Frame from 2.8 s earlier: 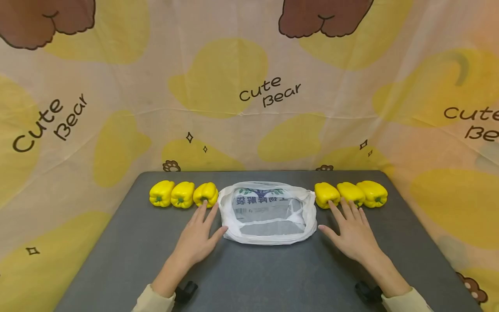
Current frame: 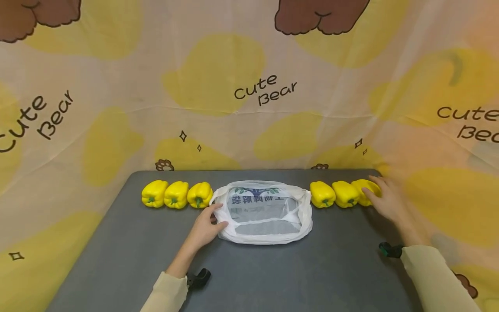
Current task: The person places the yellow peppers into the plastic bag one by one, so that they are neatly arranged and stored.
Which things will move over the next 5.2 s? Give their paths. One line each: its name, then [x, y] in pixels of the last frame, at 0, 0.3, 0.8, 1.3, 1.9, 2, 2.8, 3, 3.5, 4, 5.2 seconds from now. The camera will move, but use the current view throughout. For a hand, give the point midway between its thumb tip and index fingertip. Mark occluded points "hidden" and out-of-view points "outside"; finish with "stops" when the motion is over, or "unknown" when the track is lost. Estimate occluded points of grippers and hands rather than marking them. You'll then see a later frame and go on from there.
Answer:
yellow bell pepper: [366, 192] [365, 191] [366, 191] [369, 190] [369, 182] [368, 181] [345, 175] [337, 176] [319, 179] [302, 181] [262, 184]
right hand: [364, 182] [364, 184] [363, 186] [367, 183] [368, 176] [368, 175] [344, 172] [336, 173] [317, 178] [301, 180] [258, 181]

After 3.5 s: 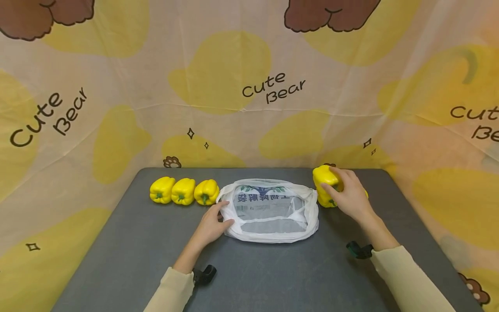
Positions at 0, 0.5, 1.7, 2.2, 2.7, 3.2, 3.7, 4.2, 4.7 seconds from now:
yellow bell pepper: [326, 179] [309, 180] [268, 183] [257, 186] [250, 191] [248, 193] [247, 194] stops
right hand: [324, 177] [307, 179] [264, 180] [253, 182] [247, 187] [246, 189] [243, 190] [242, 191] [246, 189]

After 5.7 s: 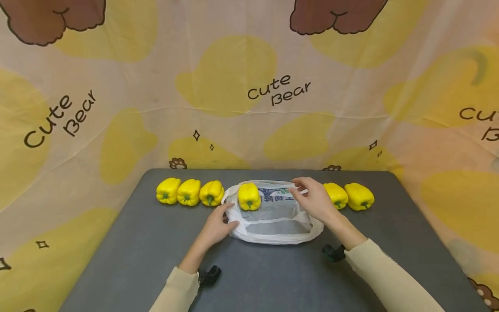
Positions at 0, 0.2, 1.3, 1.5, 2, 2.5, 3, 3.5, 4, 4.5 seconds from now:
yellow bell pepper: [359, 196] [359, 196] [359, 196] [359, 196] [359, 196] [358, 197] [359, 198] [362, 198] [365, 190] [358, 185]
right hand: [287, 187] [301, 184] [355, 179] [358, 180] [362, 187] [359, 190] [356, 194] [359, 194] [363, 187] [356, 181]

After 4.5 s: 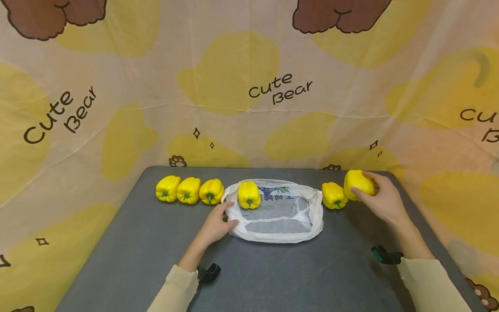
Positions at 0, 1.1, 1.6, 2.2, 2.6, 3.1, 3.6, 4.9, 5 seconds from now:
yellow bell pepper: [359, 185] [322, 180] [306, 181] [288, 184] [279, 187] [273, 191] stops
right hand: [356, 181] [318, 177] [300, 179] [282, 182] [273, 184] [268, 186] [265, 187] [286, 183] [289, 182]

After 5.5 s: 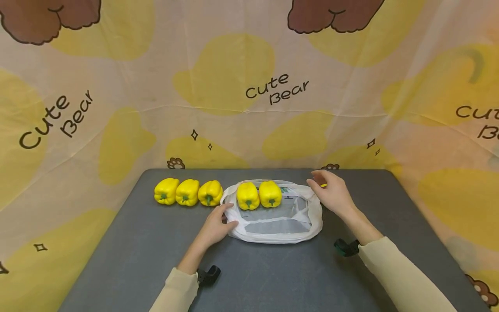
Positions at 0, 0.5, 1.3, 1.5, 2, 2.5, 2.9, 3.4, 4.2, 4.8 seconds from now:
yellow bell pepper: [324, 186] [324, 186] [324, 186] [332, 195] [333, 195] [334, 190] [335, 185] [332, 179] [316, 178] [301, 181]
right hand: [307, 177] [327, 177] [334, 185] [331, 187] [329, 191] [331, 186] [333, 180] [328, 175] [311, 175] [296, 179]

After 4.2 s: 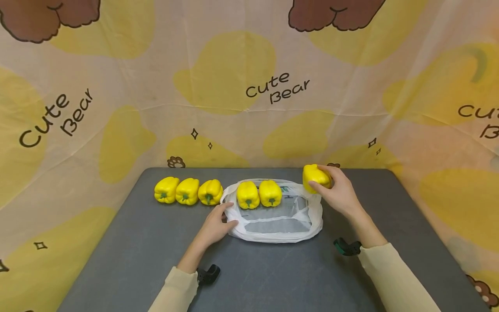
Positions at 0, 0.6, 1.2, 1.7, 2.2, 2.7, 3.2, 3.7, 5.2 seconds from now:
yellow bell pepper: [316, 178] [301, 181] [295, 186] [293, 189] stops
right hand: [312, 175] [296, 178] [289, 183] [287, 185] [287, 188] [287, 190] [298, 188] [312, 191] [309, 204]

